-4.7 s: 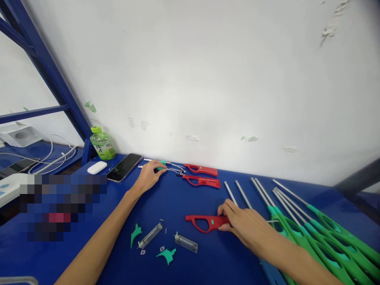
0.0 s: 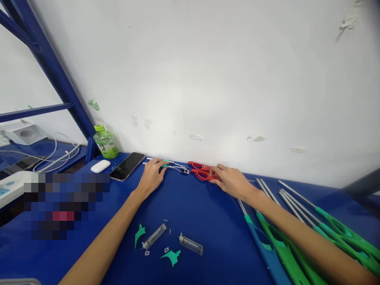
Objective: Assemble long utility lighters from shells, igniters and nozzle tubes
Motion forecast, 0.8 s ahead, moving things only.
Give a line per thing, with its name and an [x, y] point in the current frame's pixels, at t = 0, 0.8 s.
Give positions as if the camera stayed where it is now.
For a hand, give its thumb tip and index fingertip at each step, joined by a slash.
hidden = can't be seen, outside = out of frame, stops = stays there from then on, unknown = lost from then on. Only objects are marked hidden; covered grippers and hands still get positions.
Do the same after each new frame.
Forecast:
right hand: [211, 181]/[212, 173] [257, 246]/[253, 230]

